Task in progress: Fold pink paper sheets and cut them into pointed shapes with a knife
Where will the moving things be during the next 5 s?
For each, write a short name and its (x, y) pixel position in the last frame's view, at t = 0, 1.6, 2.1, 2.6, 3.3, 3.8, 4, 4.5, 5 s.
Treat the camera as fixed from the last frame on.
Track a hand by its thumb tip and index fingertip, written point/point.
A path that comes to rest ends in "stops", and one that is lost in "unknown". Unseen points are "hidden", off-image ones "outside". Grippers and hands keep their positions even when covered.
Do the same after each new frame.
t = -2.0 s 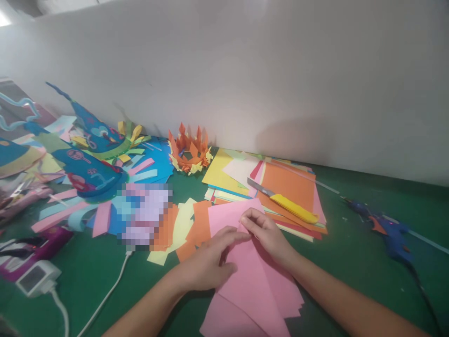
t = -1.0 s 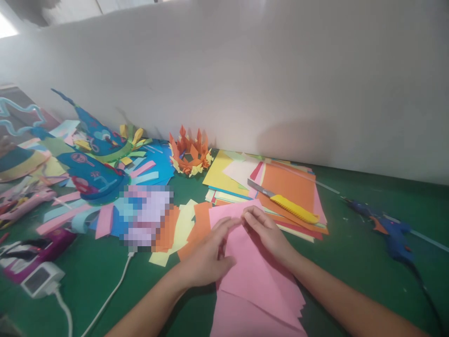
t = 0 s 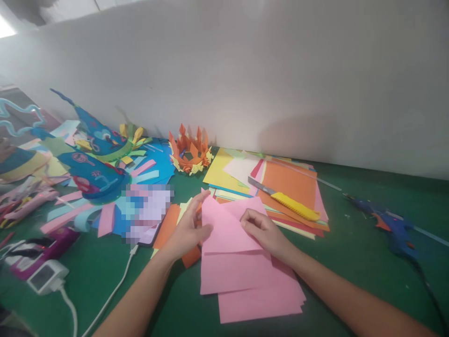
folded pink paper sheet: (234, 245) (227, 238) (213, 224) (238, 208) (226, 244) (234, 255) (234, 254) (236, 250) (235, 249)
right hand: (242, 223)/(248, 230) (239, 222)/(252, 234) (244, 219)/(255, 231) (239, 226)/(236, 208) (245, 245)/(231, 247) (261, 257)/(246, 265) (266, 260)/(242, 261) (269, 255)/(248, 257) (259, 257)/(250, 256)

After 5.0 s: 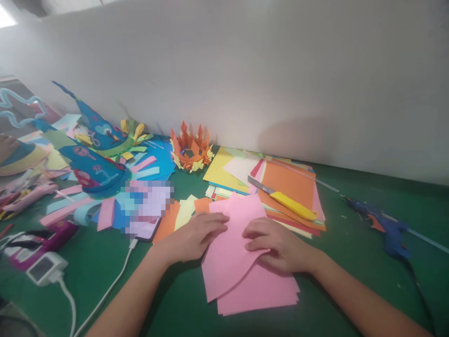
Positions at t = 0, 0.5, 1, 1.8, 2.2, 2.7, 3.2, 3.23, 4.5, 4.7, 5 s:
folded pink paper sheet: (233, 245) (231, 246) (232, 246) (232, 230) (232, 225) stops
left hand: (214, 235)/(233, 232) (220, 228)/(237, 209) (214, 242)/(229, 225) (224, 218)/(224, 233) (222, 239)/(222, 225) (221, 238)/(228, 241) (222, 238)/(230, 243) (222, 239)/(230, 243) (218, 240)/(230, 242) stops
right hand: (256, 254)/(248, 253) (267, 259)/(250, 259) (265, 257)/(249, 257) (246, 236)/(246, 237) (244, 228)/(244, 221) (245, 232)/(241, 234) (245, 232)/(240, 234) (245, 232)/(240, 234) (241, 251)/(228, 249) (241, 251)/(229, 249) (252, 241)/(249, 249)

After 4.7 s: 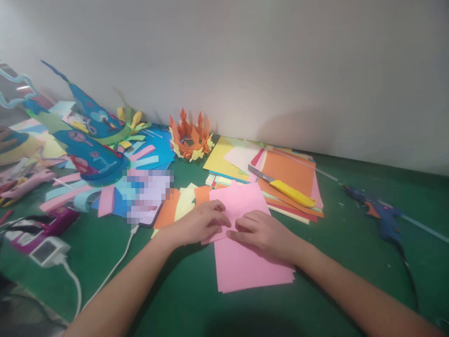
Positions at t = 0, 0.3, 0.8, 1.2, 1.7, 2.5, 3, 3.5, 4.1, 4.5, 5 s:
right hand: (240, 235)/(229, 234) (252, 226)/(249, 234) (251, 232)/(243, 236) (236, 245)/(220, 238) (222, 251)/(204, 247) (269, 231)/(246, 221) (266, 230)/(246, 224) (248, 241)/(234, 233) (262, 246)/(243, 232) (280, 231)/(266, 227) (287, 193)/(278, 180)

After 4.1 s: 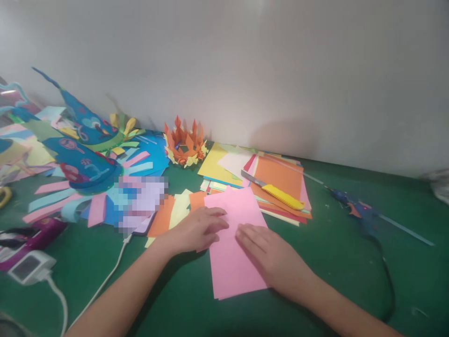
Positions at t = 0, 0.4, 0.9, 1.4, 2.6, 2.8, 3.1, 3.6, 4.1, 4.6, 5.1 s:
yellow utility knife: (274, 190) (274, 190) (272, 190) (274, 216) (271, 221) (272, 221) (272, 223) (272, 224) (277, 233) (272, 228) (268, 232)
left hand: (214, 236)/(228, 229) (214, 236)/(228, 229) (216, 239)/(226, 233) (216, 237)/(225, 235) (220, 232)/(234, 229) (221, 229)/(234, 227) (218, 235)/(233, 228) (218, 244)/(232, 227) (219, 244)/(231, 227) (219, 244)/(223, 239) (217, 242)/(216, 248)
right hand: (256, 250)/(237, 237) (272, 234)/(259, 230) (278, 197)/(269, 185) (281, 211)/(262, 206) (277, 223)/(257, 223) (277, 223)/(258, 224) (280, 225)/(262, 226) (279, 226)/(263, 227) (287, 239)/(269, 235) (276, 233)/(261, 229) (270, 236)/(264, 238)

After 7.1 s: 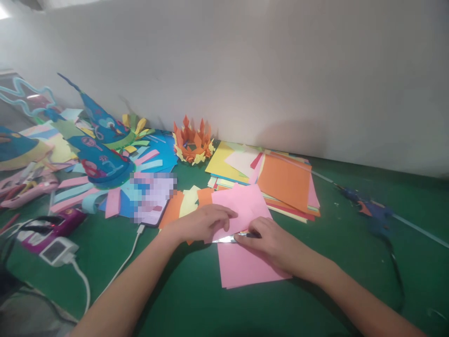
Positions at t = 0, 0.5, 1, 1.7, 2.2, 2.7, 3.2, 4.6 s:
folded pink paper sheet: (237, 210) (237, 210) (237, 212) (239, 212) (242, 213) (239, 250) (278, 176) (276, 177)
yellow utility knife: (249, 237) (249, 238) (265, 233) (293, 199) stops
pink rectangular paper strip: hidden hidden hidden hidden hidden (242, 215) (206, 178) (203, 180)
left hand: (214, 229)/(226, 234) (215, 227)/(225, 234) (220, 224)/(229, 232) (230, 236)/(236, 204) (229, 237)/(243, 215) (233, 228)/(238, 223) (222, 205)/(209, 179) (220, 206)/(208, 184)
right hand: (250, 244)/(235, 237) (251, 244)/(233, 237) (276, 234)/(254, 237) (256, 225)/(245, 211) (265, 206)/(260, 201) (262, 214)/(248, 228) (297, 184)/(288, 174) (257, 247)/(243, 238)

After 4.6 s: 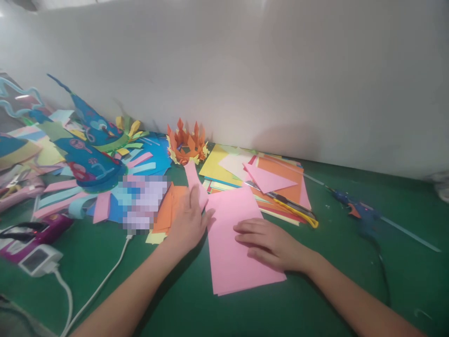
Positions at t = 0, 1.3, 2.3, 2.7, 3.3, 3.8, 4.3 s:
pink rectangular paper strip: (196, 183) (199, 181) (188, 180) (194, 195) (188, 198) stops
bunch of orange and yellow paper strips: (173, 212) (171, 207) (168, 203) stops
left hand: (212, 209)/(201, 187) (206, 206)/(202, 186) (189, 195)/(190, 181) (189, 201)/(196, 196) (233, 243)/(234, 216) stops
right hand: (249, 251)/(235, 242) (249, 253)/(236, 242) (250, 253)/(236, 241) (250, 257)/(235, 241) (249, 257)/(234, 241) (250, 260)/(234, 243) (257, 217)/(255, 202)

